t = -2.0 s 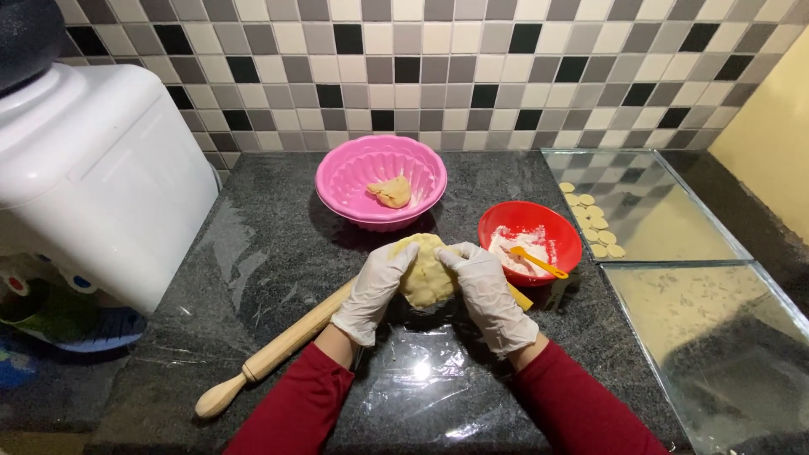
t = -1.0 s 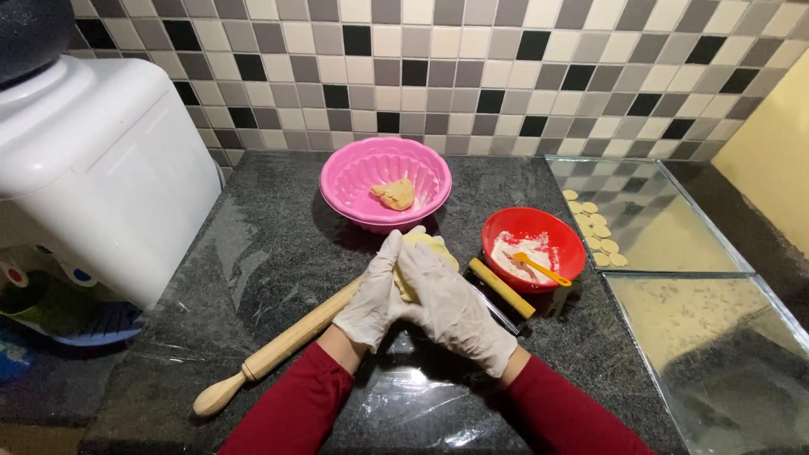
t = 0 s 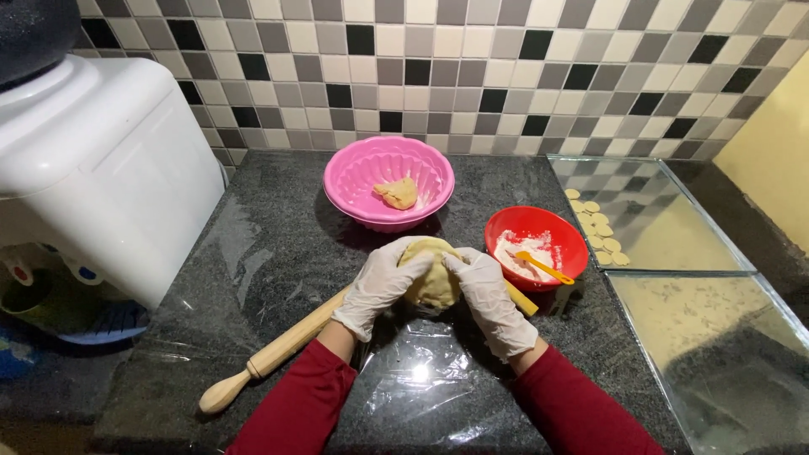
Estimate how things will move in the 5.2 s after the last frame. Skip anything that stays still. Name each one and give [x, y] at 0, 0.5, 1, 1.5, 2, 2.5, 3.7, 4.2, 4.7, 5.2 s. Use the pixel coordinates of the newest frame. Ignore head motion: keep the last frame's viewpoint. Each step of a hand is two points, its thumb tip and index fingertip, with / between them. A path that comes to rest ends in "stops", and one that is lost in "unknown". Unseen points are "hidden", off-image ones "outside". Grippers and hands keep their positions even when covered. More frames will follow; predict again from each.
flattened dough disc: [431, 274] [434, 277] [430, 261] [432, 266] [429, 332] [437, 327] [428, 332] [428, 332] [427, 332] [445, 265]
wooden rolling pin: [316, 321] [316, 321] [316, 321] [316, 321] [316, 321] [316, 321] [334, 322] [342, 311] [330, 328] [327, 309]
dough scraper with yellow handle: [520, 301] [520, 301] [520, 301] [520, 301] [520, 301] [520, 301] [528, 311] [547, 319] stops
left hand: [441, 258]/[439, 242] [440, 273]/[430, 264] [442, 253]/[431, 254] [426, 241]/[424, 246] [386, 215]/[396, 207] [386, 219]/[404, 211] [417, 298]/[406, 282] [428, 270]/[415, 284] [410, 269]/[398, 258] [425, 254]/[416, 251]
right hand: [434, 256]/[432, 253] [435, 257]/[437, 257] [411, 260]/[416, 260] [422, 256]/[426, 259] [419, 311]/[427, 307] [368, 388]/[376, 314] [537, 313]/[538, 297] [457, 342]/[459, 328] [434, 329]/[447, 317] [460, 247]/[455, 236]

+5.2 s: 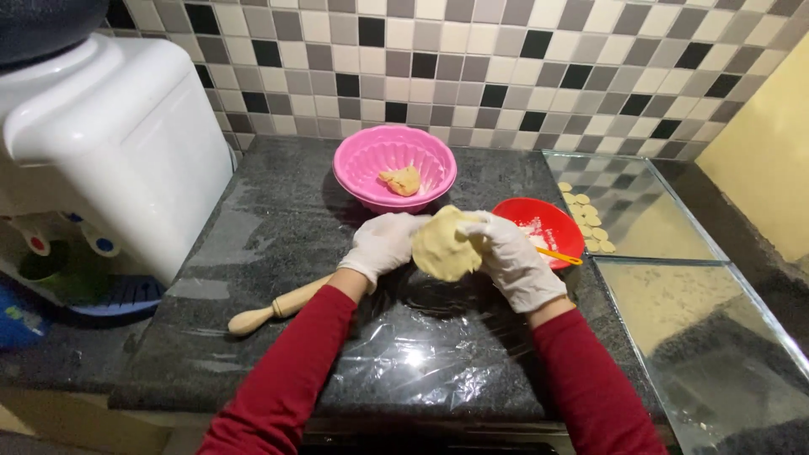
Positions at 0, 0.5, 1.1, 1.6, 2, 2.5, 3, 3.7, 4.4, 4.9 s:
flattened dough disc: [447, 244] [434, 254] [436, 254] [442, 261] [442, 255] [441, 256] [436, 257] [439, 260] [445, 245] [440, 245]
left hand: [429, 235]/[419, 233] [430, 231]/[429, 234] [438, 235]/[436, 231] [444, 239]/[445, 239] [442, 252]/[441, 238] [446, 244]/[443, 230] [438, 240]/[440, 232] [438, 242]/[441, 235] [437, 236]/[435, 229] [428, 226]/[429, 219]
right hand: [462, 228]/[457, 219] [435, 239]/[437, 232] [434, 240]/[437, 235] [443, 236]/[448, 239] [437, 238]/[444, 231] [435, 232]/[443, 231] [424, 243]/[433, 231] [441, 250]/[445, 239] [454, 234]/[458, 230] [449, 234]/[451, 232]

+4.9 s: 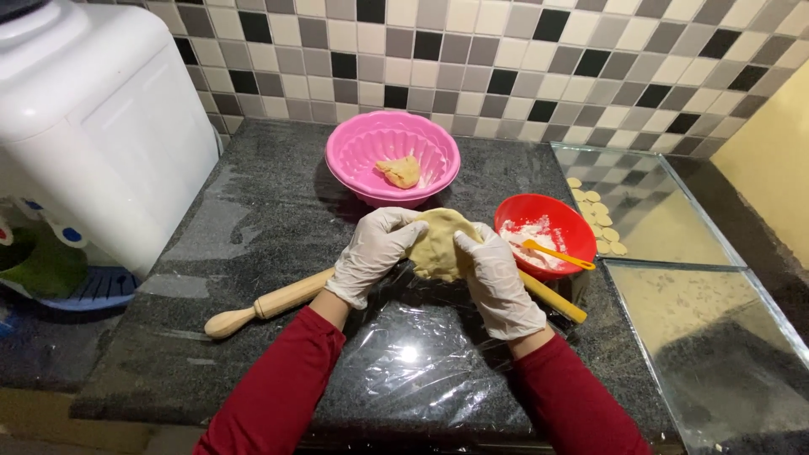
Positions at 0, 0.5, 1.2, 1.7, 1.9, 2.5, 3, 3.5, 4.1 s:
flattened dough disc: [441, 245] [436, 245] [438, 266] [447, 256] [443, 259] [446, 264] [445, 266] [443, 227] [436, 258]
left hand: [429, 224]/[430, 216] [423, 220]/[426, 218] [433, 238]/[440, 239] [438, 256]/[438, 233] [434, 248]/[434, 238] [436, 259]/[435, 247] [431, 245]/[432, 249] [439, 234]/[434, 225] [449, 246]/[448, 234]
right hand: [451, 233]/[454, 230] [441, 238]/[444, 211] [440, 243]/[443, 238] [450, 230]/[452, 224] [447, 236]/[449, 229] [440, 237]/[443, 231] [442, 233]/[444, 225] [479, 204]/[475, 201] [435, 251]/[440, 242]

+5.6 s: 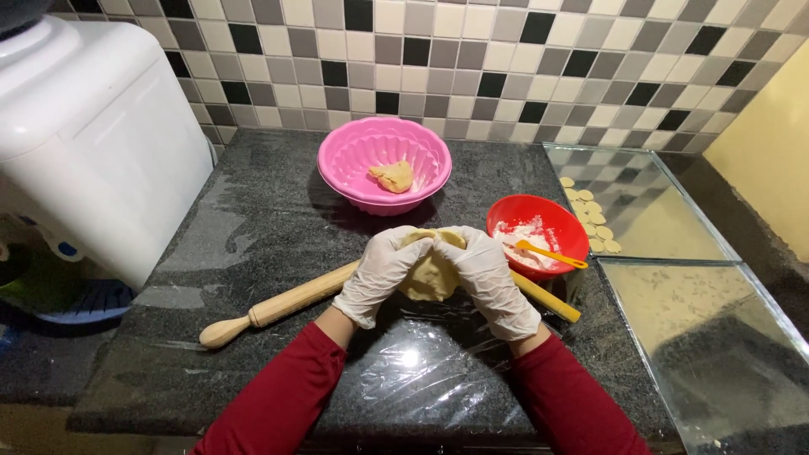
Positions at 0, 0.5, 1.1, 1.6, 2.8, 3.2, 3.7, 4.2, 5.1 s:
flattened dough disc: [431, 264] [431, 260] [434, 262] [435, 269] [434, 252] [431, 256] [429, 242] [432, 246] [430, 253]
left hand: [438, 243]/[441, 234] [435, 234]/[431, 224] [435, 233]/[433, 227] [439, 234]/[440, 236] [444, 259]/[432, 227] [446, 263]/[437, 240] [435, 242]/[428, 235] [439, 244]/[431, 240] [430, 231]/[426, 237]
right hand: [420, 238]/[427, 233] [431, 239]/[433, 236] [435, 238]/[437, 231] [438, 240]/[436, 241] [418, 244]/[427, 235] [420, 248]/[429, 238] [414, 233]/[423, 225] [410, 248]/[427, 237] [422, 223]/[424, 223]

